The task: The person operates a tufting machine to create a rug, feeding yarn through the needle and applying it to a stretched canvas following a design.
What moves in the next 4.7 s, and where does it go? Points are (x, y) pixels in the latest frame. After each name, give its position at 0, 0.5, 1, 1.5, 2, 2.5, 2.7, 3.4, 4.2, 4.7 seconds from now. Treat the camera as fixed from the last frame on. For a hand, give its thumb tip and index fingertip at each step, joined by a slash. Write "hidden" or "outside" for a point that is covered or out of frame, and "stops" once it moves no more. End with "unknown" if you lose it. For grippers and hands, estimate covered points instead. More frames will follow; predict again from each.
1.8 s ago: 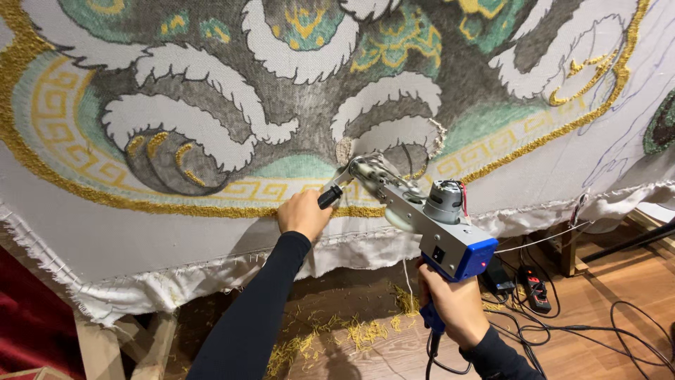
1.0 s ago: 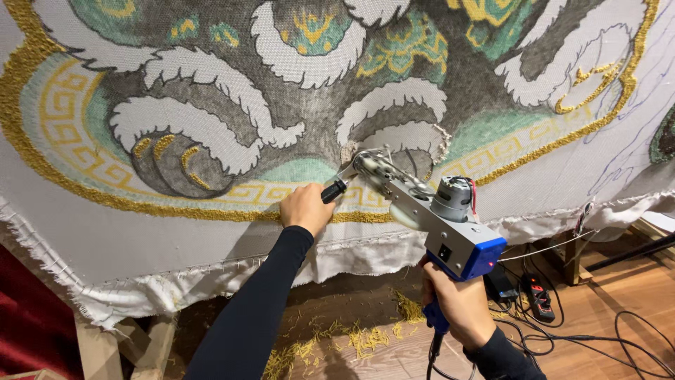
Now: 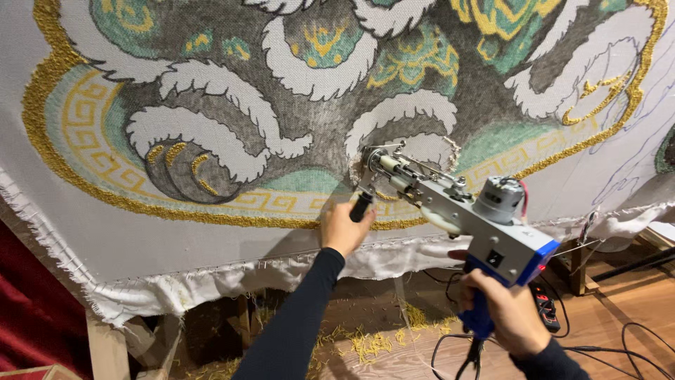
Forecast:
blue and silver tufting gun: (472, 226) (550, 228) (546, 233) (489, 230) (402, 223) (371, 218) (370, 218) (373, 220) (400, 221) (469, 170)
white yarn strand: (401, 296) (467, 284) (457, 294) (393, 279) (313, 262) (270, 254) (269, 254) (265, 253) (291, 255) (378, 300)
left hand: (369, 213)/(363, 216) (450, 222)/(448, 215) (452, 228)/(455, 233) (411, 229)/(418, 231) (349, 218)/(357, 220) (317, 216)/(326, 221) (316, 216)/(325, 220) (315, 217)/(321, 222) (335, 213)/(342, 217) (374, 191)/(381, 195)
right hand: (473, 273)/(469, 279) (571, 285)/(565, 290) (578, 288)/(572, 294) (540, 217)/(574, 191) (333, 150)/(331, 143) (307, 146)/(311, 144) (304, 143)/(308, 142) (311, 146)/(323, 150) (418, 157)/(413, 160) (380, 321)/(382, 324)

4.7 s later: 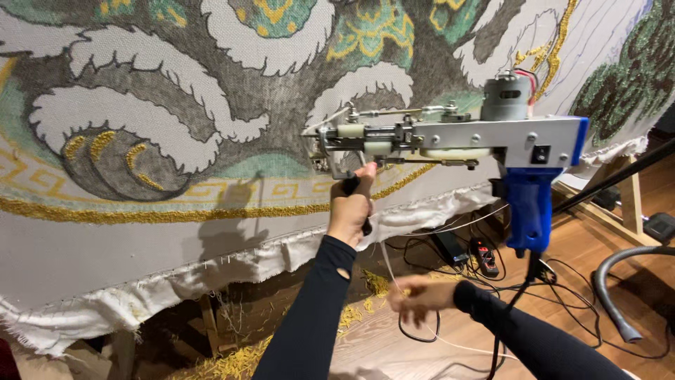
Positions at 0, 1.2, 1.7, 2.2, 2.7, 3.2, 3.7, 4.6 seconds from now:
blue and silver tufting gun: (472, 139) (323, 102) (411, 118) (501, 178) (487, 177) (474, 183) (464, 188) (452, 186)
white yarn strand: (397, 285) (421, 38) (380, 279) (450, 260) (420, 236) (397, 241) (389, 244) (381, 240)
left hand: (372, 169)/(377, 173) (234, 151)/(249, 148) (318, 151)/(323, 150) (418, 190)/(417, 194) (408, 185)/(407, 195) (396, 197)/(401, 198) (391, 196)/(394, 198) (386, 193)/(382, 197)
right hand: (387, 305)/(386, 308) (409, 20)/(398, 32) (510, 172)/(460, 165) (541, 200)/(514, 217) (521, 198)/(508, 213) (500, 203)/(493, 214) (488, 208)/(480, 223) (473, 204)/(466, 217)

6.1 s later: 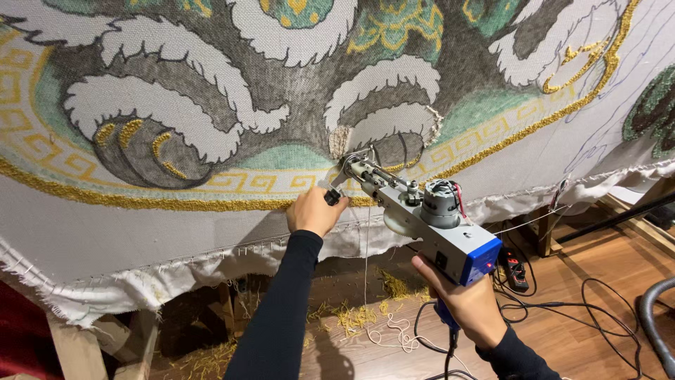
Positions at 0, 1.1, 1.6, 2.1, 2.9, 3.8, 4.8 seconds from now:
blue and silver tufting gun: (428, 227) (413, 219) (416, 215) (418, 214) (426, 207) (534, 198) (521, 214)
white yarn strand: (366, 272) (366, 272) (366, 272) (366, 272) (366, 272) (457, 274) (428, 286)
left hand: (347, 200)/(327, 206) (324, 185)/(310, 185) (325, 178)/(309, 179) (324, 179)/(307, 179) (326, 168)/(311, 167) (427, 189)/(434, 190) (421, 222)/(428, 227)
right hand: (421, 271)/(421, 262) (398, 257)/(403, 266) (400, 251)/(405, 263) (401, 253)/(406, 261) (405, 246)/(410, 258) (555, 246)/(545, 254) (550, 258)/(520, 260)

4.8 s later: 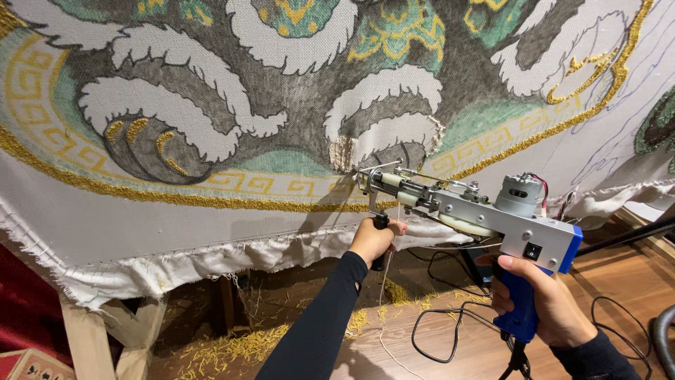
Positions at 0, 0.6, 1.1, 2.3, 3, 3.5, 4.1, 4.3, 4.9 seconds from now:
blue and silver tufting gun: (487, 220) (473, 214) (469, 211) (457, 213) (418, 218) (416, 208) (421, 195) (421, 193) (511, 199)
white yarn strand: (384, 281) (376, 274) (377, 268) (369, 270) (357, 271) (357, 271) (380, 267) (389, 266) (421, 261)
left hand: (398, 223)/(405, 229) (394, 220)/(396, 226) (390, 214)/(390, 217) (383, 210)/(378, 217) (335, 201)/(319, 204) (334, 188)/(320, 192) (334, 176)/(325, 185) (336, 172)/(328, 179) (418, 193)/(415, 185)
right hand: (505, 261)/(480, 263) (487, 253)/(466, 256) (477, 247)/(471, 258) (456, 249)/(455, 259) (405, 252)/(408, 258) (401, 242)/(401, 252) (407, 229)/(406, 238) (409, 226)/(409, 237) (528, 241)/(517, 257)

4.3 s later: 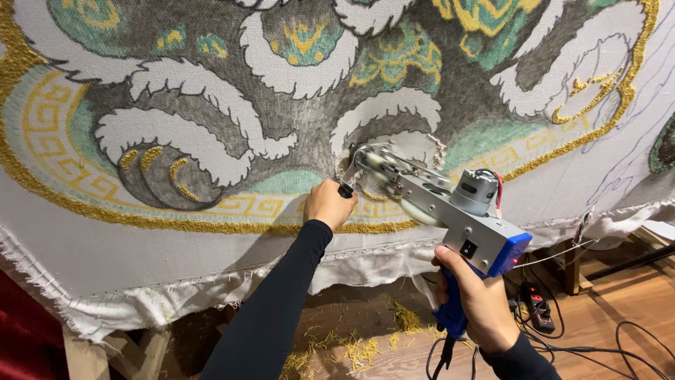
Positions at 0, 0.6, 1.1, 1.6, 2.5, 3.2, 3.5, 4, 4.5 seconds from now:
blue and silver tufting gun: (449, 215) (545, 219) (600, 213) (600, 217) (608, 217) (600, 218) (597, 221) (570, 231) (524, 231)
white yarn strand: (426, 296) (465, 291) (525, 307) (553, 310) (553, 310) (553, 310) (553, 310) (553, 310) (470, 289)
left hand: (355, 194)/(346, 202) (442, 215)/(437, 206) (475, 221)/(469, 217) (377, 196)/(366, 194) (385, 213)/(383, 215) (381, 194)/(379, 196) (391, 215)/(389, 219) (466, 252)/(448, 220) (439, 239)/(436, 240)
right hand: (443, 252)/(442, 262) (572, 265)/(559, 282) (646, 270)/(588, 270) (640, 266)/(605, 273) (649, 266)/(600, 269) (642, 267)/(593, 271) (641, 271)/(597, 281) (614, 278)/(574, 286) (554, 272)/(533, 278)

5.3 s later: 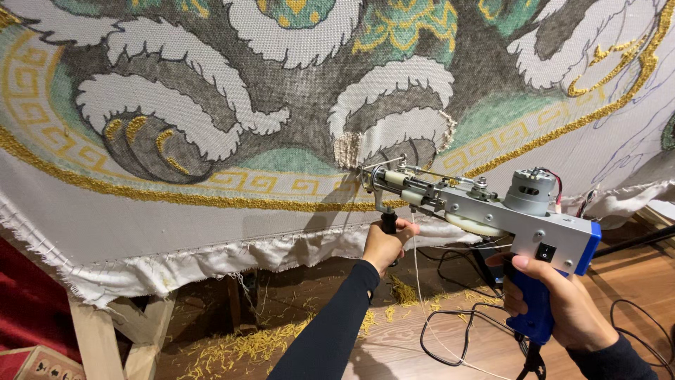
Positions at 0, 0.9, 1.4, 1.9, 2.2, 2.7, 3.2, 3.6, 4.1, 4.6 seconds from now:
blue and silver tufting gun: (498, 220) (492, 218) (480, 217) (467, 221) (463, 223) (451, 227) (411, 241) (407, 237) (409, 230) (408, 229)
white yarn strand: (418, 281) (412, 281) (407, 281) (400, 283) (396, 282) (391, 283) (391, 283) (391, 283) hidden hidden
left hand: (417, 228)/(414, 232) (410, 225)/(407, 231) (403, 220)/(397, 224) (392, 220)/(392, 225) (390, 223)/(387, 228) (370, 218)/(367, 224) (321, 199)/(311, 195) (313, 196)/(303, 190) (313, 189)/(304, 188) (315, 187)/(303, 184)
right hand: (518, 261)/(502, 267) (513, 260)/(486, 264) (494, 259)/(471, 267) (471, 261)/(459, 269) (465, 262)/(458, 271) (447, 271)/(450, 274) (403, 288)/(406, 283) (392, 276)/(396, 283) (391, 268)/(395, 275) (389, 266)/(394, 271)

